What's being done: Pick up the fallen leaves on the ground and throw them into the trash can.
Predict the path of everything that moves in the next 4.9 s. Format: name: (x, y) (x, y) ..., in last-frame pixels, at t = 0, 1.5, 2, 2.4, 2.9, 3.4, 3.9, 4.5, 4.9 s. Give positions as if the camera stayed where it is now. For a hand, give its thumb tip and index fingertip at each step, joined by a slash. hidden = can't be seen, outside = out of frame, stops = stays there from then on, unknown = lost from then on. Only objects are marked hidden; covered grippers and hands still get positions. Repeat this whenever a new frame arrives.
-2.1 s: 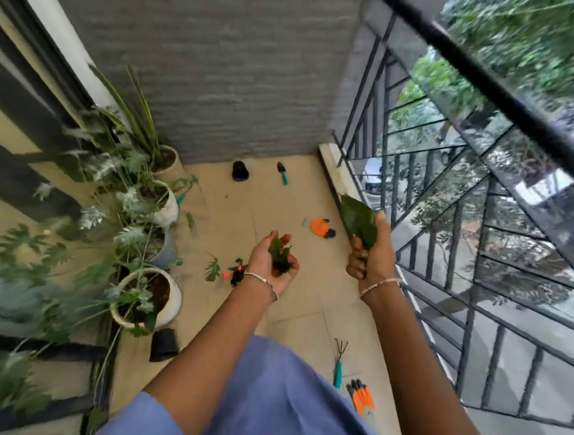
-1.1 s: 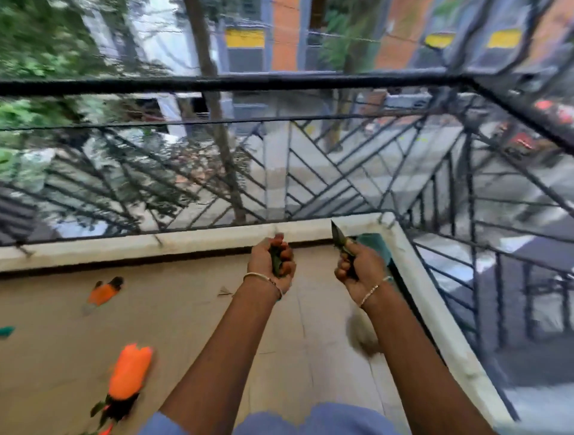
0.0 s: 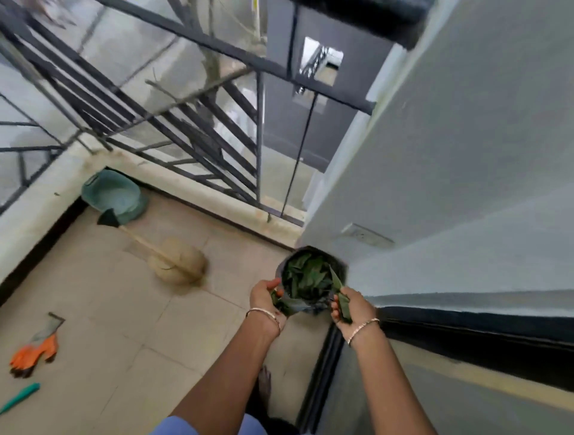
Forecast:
left hand: (281, 286)/(280, 286) (254, 297)/(257, 287) outside outside unknown
right hand: (341, 292)/(340, 294) (304, 287)/(304, 281) (110, 362)/(101, 354) outside unknown

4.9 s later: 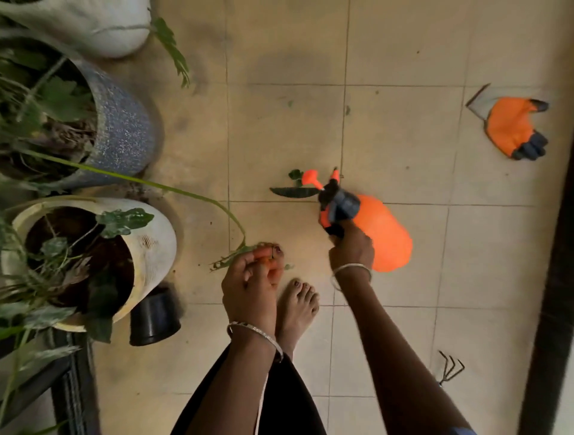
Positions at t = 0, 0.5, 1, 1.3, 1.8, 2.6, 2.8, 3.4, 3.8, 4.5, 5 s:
orange spray bottle: (368, 228) (417, 253) (410, 268) stops
narrow dark leaf with small sprig: (294, 190) (294, 190) (294, 190) (294, 190) (294, 190) (291, 191) (311, 200) (358, 201) (367, 225) (418, 360) hidden
left hand: (264, 264)/(270, 254) (274, 289)/(279, 284) (274, 307)/(280, 298) (272, 287)/(273, 280) (293, 271)/(286, 259) (280, 261)/(278, 256) (290, 273)/(287, 261) (285, 252)/(284, 253) (279, 219)/(282, 214) (326, 307)/(330, 309) unknown
right hand: (338, 240)/(337, 224) (416, 294)/(419, 283) (401, 338)/(415, 332) (347, 327)/(347, 321) (342, 241)/(340, 238) (293, 195)/(299, 187) (312, 203)/(315, 203) (356, 207)/(351, 199) (343, 182)/(344, 180) (406, 325)/(401, 331) unknown

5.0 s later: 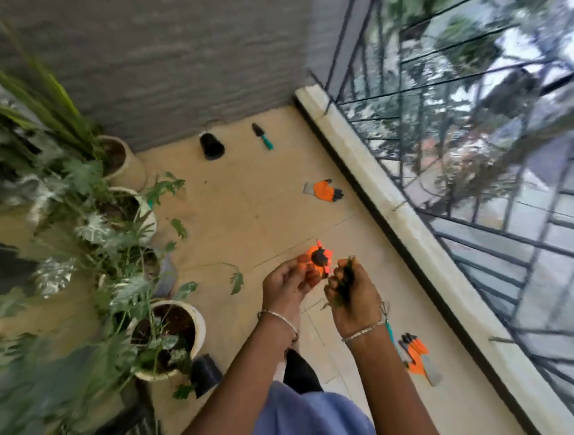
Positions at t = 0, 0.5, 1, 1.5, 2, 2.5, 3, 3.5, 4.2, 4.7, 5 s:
narrow dark leaf with small sprig: (346, 280) outside hidden hidden outside outside hidden hidden hidden hidden hidden
left hand: (306, 267)/(311, 261) outside unknown
right hand: (351, 260)/(340, 265) outside unknown

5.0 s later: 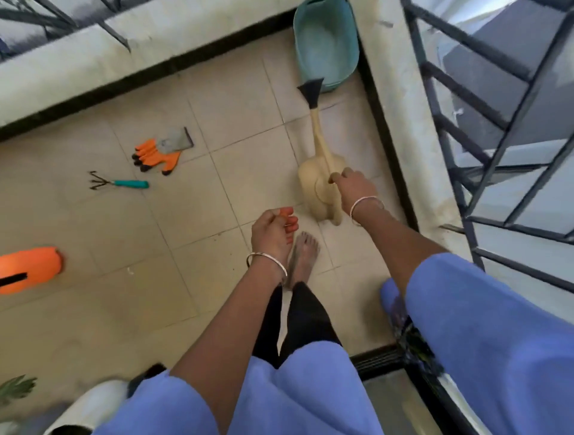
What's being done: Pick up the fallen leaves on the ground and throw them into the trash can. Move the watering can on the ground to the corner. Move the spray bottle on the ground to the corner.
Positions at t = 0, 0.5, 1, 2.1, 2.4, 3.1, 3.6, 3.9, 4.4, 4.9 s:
beige watering can: (323, 184) (321, 188) (321, 162) (359, 131) (355, 130) (358, 114) (362, 113) stops
left hand: (283, 220)/(292, 215) (293, 202)/(301, 196) (288, 169)/(294, 160) (316, 146)/(317, 149) (317, 141)/(320, 145) (267, 74)/(286, 91) (99, 71)/(162, 64) unknown
right hand: (346, 197)/(334, 179) (339, 180)/(339, 180) (340, 149)/(351, 150) (379, 102)/(386, 111) (375, 100)/(382, 110) (385, 83)/(381, 92) outside/(295, 19) unknown

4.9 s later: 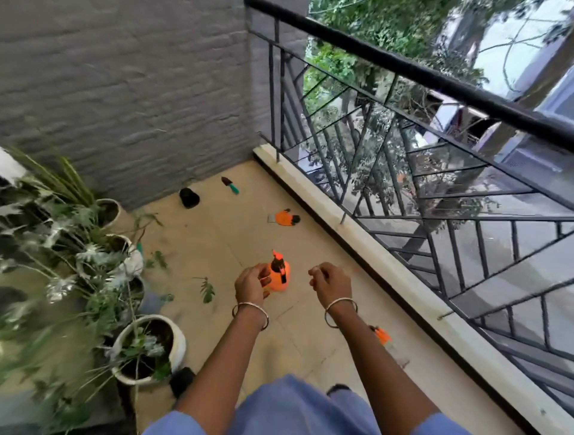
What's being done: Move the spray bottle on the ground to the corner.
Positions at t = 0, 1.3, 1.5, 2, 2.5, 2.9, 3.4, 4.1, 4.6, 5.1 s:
orange spray bottle: (278, 272) (278, 270) (278, 271) (283, 272) (302, 288) (369, 365) outside outside outside outside
left hand: (264, 268)/(269, 270) (251, 256)/(253, 257) (250, 255)/(253, 255) (251, 254)/(255, 255) (281, 262)/(289, 261) (373, 326)/(389, 342) outside outside outside outside
right hand: (316, 271)/(309, 277) (279, 272)/(283, 274) (276, 272)/(280, 274) (282, 272)/(283, 277) (302, 296)/(299, 301) (371, 397)/(366, 399) outside outside outside outside

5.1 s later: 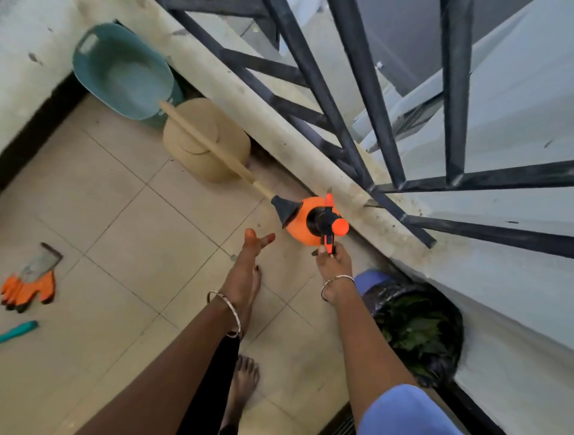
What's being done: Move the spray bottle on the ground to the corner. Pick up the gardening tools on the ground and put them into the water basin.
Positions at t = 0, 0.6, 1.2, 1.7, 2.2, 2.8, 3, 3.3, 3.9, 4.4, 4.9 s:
orange spray bottle: (315, 222) (311, 225) (307, 236) (307, 236) hidden hidden hidden hidden hidden hidden hidden
teal-handled hand rake: (16, 332) (16, 332) (16, 332) (16, 332) (16, 332) (16, 332) (16, 332) (16, 332) (11, 330) outside outside
left hand: (248, 231)/(277, 235) (235, 249)/(263, 256) outside unknown
right hand: (321, 250)/(320, 247) (310, 255)/(316, 253) (263, 393)/(244, 393) unknown

